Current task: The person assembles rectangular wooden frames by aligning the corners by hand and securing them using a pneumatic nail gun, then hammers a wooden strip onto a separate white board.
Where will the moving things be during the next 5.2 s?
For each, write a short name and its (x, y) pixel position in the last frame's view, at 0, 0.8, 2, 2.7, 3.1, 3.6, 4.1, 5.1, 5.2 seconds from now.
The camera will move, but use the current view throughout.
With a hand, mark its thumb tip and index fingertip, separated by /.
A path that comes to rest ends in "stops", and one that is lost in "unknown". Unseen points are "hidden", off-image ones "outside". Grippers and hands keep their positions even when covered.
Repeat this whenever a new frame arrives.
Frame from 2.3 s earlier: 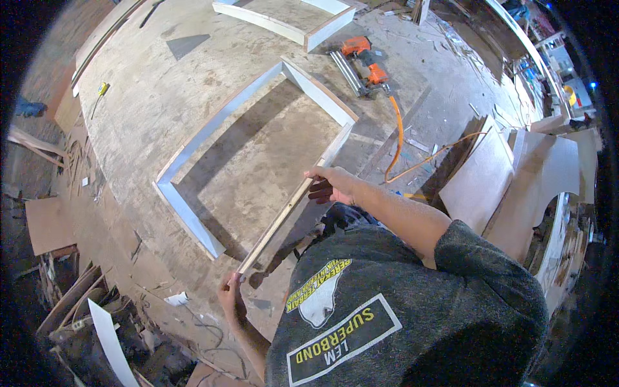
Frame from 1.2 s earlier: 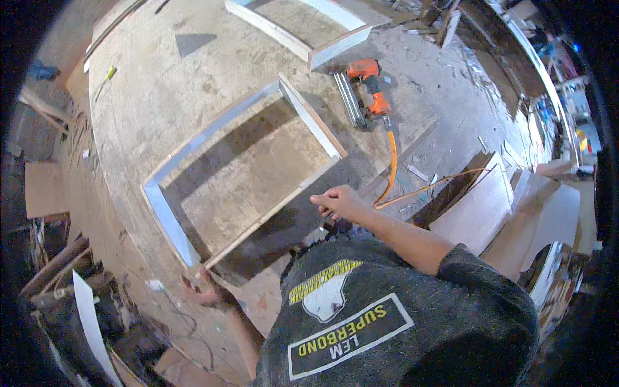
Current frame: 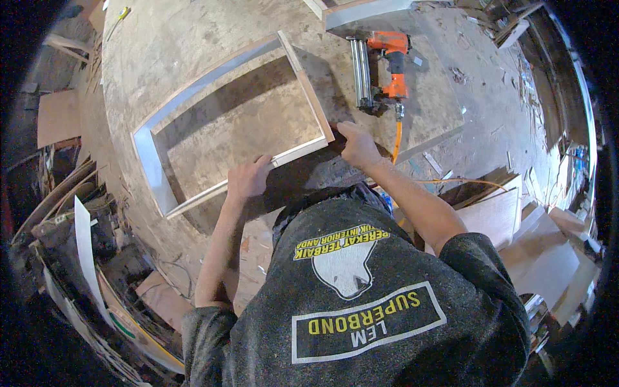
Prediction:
long wooden side board: (250, 175) (245, 172) (251, 171) (254, 170) (252, 169) (253, 168) (258, 166) stops
orange pneumatic nail gun: (384, 67) (384, 67) (384, 67) (422, 89) (431, 129) (396, 146) (392, 147) (387, 145) (387, 145)
left hand: (264, 172)/(269, 160) (325, 151)/(316, 143) (319, 148)/(324, 142) (316, 150)/(314, 132) (315, 150)/(325, 139) stops
right hand: (344, 142)/(340, 133) (344, 144)/(346, 140) (377, 108)/(382, 98) (421, 91)/(427, 85) (421, 130)/(422, 131) (384, 149)/(389, 156) (380, 139)/(376, 150) (375, 139)/(372, 151) (375, 140)/(373, 151)

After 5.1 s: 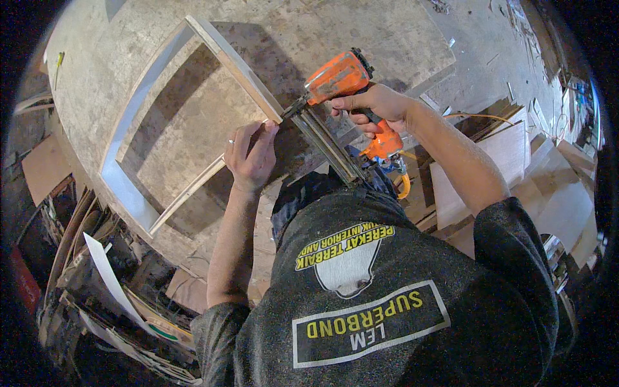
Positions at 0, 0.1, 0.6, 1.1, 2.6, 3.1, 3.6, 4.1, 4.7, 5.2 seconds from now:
long wooden side board: (207, 174) (207, 174) (208, 174) (207, 177) (211, 173) (209, 173) (210, 173) (209, 174) (207, 175) (186, 201)
orange pneumatic nail gun: (348, 110) (349, 111) (352, 109) (361, 114) (345, 105) (345, 106) (346, 106) (346, 107) (348, 105) (337, 26)
left hand: (272, 129)/(273, 124) (272, 129)/(273, 123) (274, 129)/(274, 124) (274, 127)/(264, 123) (273, 127)/(258, 126) (274, 127)/(259, 127) (272, 129)/(258, 126) (268, 130)/(259, 127) (271, 129)/(262, 127) (207, 194)/(188, 197)
right hand: (335, 104)/(337, 117) (335, 105)/(338, 117) (340, 100)/(342, 113) (353, 98)/(352, 110) (327, 94)/(332, 109) (328, 95)/(333, 109) (329, 97)/(338, 107) (330, 96)/(336, 110) (332, 94)/(336, 107) (337, 13)/(344, 8)

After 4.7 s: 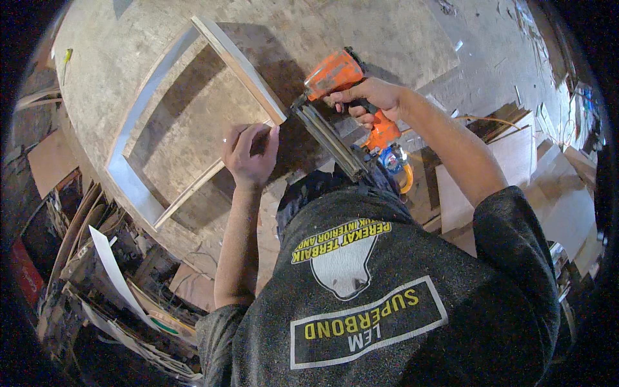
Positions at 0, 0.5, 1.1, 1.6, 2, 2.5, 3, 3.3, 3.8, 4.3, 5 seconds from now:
white-lined rectangular wooden frame: (194, 121) (194, 121) (193, 117) (192, 128) (161, 152) (163, 146) (174, 135) (182, 122) (203, 113) stops
long wooden side board: (210, 172) (189, 197) (198, 183) (202, 179) (169, 147) (182, 120) (171, 96) (158, 77) (174, 58) (186, 56) (185, 56)
orange pneumatic nail gun: (348, 106) (340, 28) (340, 22) stops
left hand: (273, 129)/(264, 126) (211, 190)/(191, 193) (156, 200)/(161, 202) (176, 216)/(179, 212) (226, 219)/(244, 219) (158, 208)/(152, 213) (189, 196)/(194, 196) (230, 176)/(244, 187) (224, 57)/(216, 49) (267, 42)/(270, 33) (276, 42)/(270, 35)
right hand: (333, 95)/(337, 109) (339, 16)/(347, 11) (293, 88)/(308, 79) (280, 63)/(284, 56) (152, 67)/(155, 43) (225, 207)/(241, 169) (249, 138)/(257, 123) (268, 59)/(268, 50) (272, 114)/(300, 69) (279, 112)/(297, 66) (280, 112)/(298, 68)

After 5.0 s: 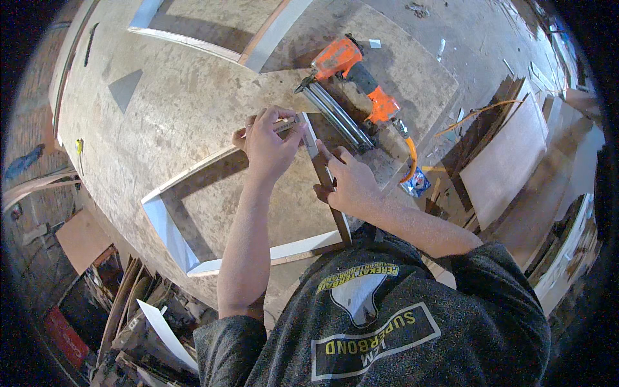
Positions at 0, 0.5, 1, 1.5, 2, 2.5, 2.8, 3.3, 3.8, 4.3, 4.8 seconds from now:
orange pneumatic nail gun: (350, 88) (350, 88) (350, 88) (350, 88) (350, 88) (346, 89) (365, 89) (372, 118) (371, 117) (387, 113) (381, 118)
left hand: (299, 124)/(291, 118) (294, 121)/(290, 117) (317, 135)/(291, 121) (315, 131)/(290, 117) (315, 130)/(290, 119) (315, 131)/(290, 118) (313, 134)/(290, 120) (309, 137)/(289, 122) (310, 134)/(289, 121) (295, 141)/(288, 116) (285, 139)/(291, 119)
right hand: (321, 189)/(326, 143) (320, 190)/(326, 147) (320, 191)/(330, 165) (322, 191)/(329, 161) (321, 192)/(326, 159) (358, 84)/(371, 66) (357, 94)/(362, 94) (364, 116)/(358, 128) (362, 117)/(358, 131) (376, 107)/(371, 123) (364, 113)/(360, 128)

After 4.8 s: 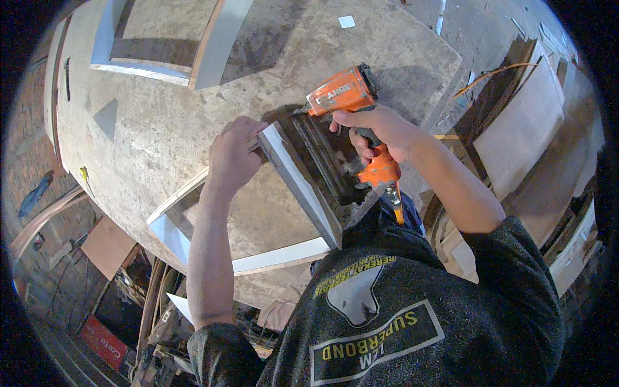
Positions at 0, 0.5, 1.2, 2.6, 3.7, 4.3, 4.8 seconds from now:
long wooden side board: (200, 180) (245, 284) stops
orange pneumatic nail gun: (350, 130) (338, 128) (339, 127) (335, 64) (338, 82) stops
left hand: (261, 149)/(264, 127) (243, 148)/(243, 134) (216, 139)/(221, 119) (168, 253)/(171, 248) outside outside outside
right hand: (337, 115)/(338, 130) (328, 113)/(332, 128) (328, 116)/(334, 133) (338, 53)/(350, 40) (305, 237)/(298, 221) (223, 279)/(213, 274) (232, 290)/(226, 283)

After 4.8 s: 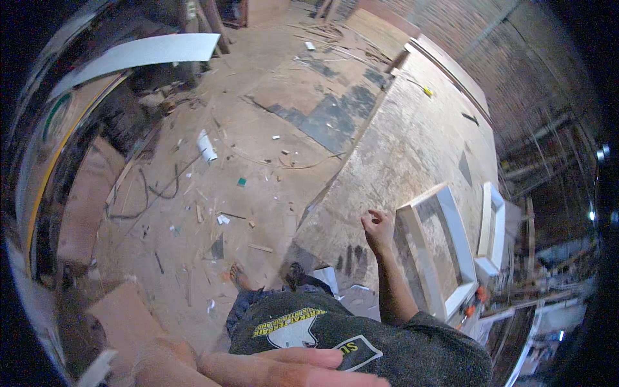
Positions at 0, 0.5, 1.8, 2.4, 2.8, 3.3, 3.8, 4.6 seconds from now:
white-lined rectangular wooden frame: (437, 250) (437, 250) (405, 250) (409, 198) (405, 99) (399, 51) (408, 40) (420, 29)
long wooden side board: (418, 263) (418, 263) hidden hidden (427, 79) (406, 35) (407, 26) (419, 17)
left hand: (275, 367)/(236, 335) (152, 184)/(193, 147) (170, 180)/(169, 181) (213, 142)/(210, 145) (261, 75)/(259, 78) (292, 43)/(289, 46) (336, 31)/(333, 34) (397, 23)/(396, 25)
right hand: (362, 219)/(371, 214) (389, 279)/(393, 280) (398, 280)/(391, 275) (398, 220)/(394, 223) (402, 113)/(401, 116) (399, 59)/(400, 63) (411, 45)/(414, 50) (419, 35)/(422, 39)

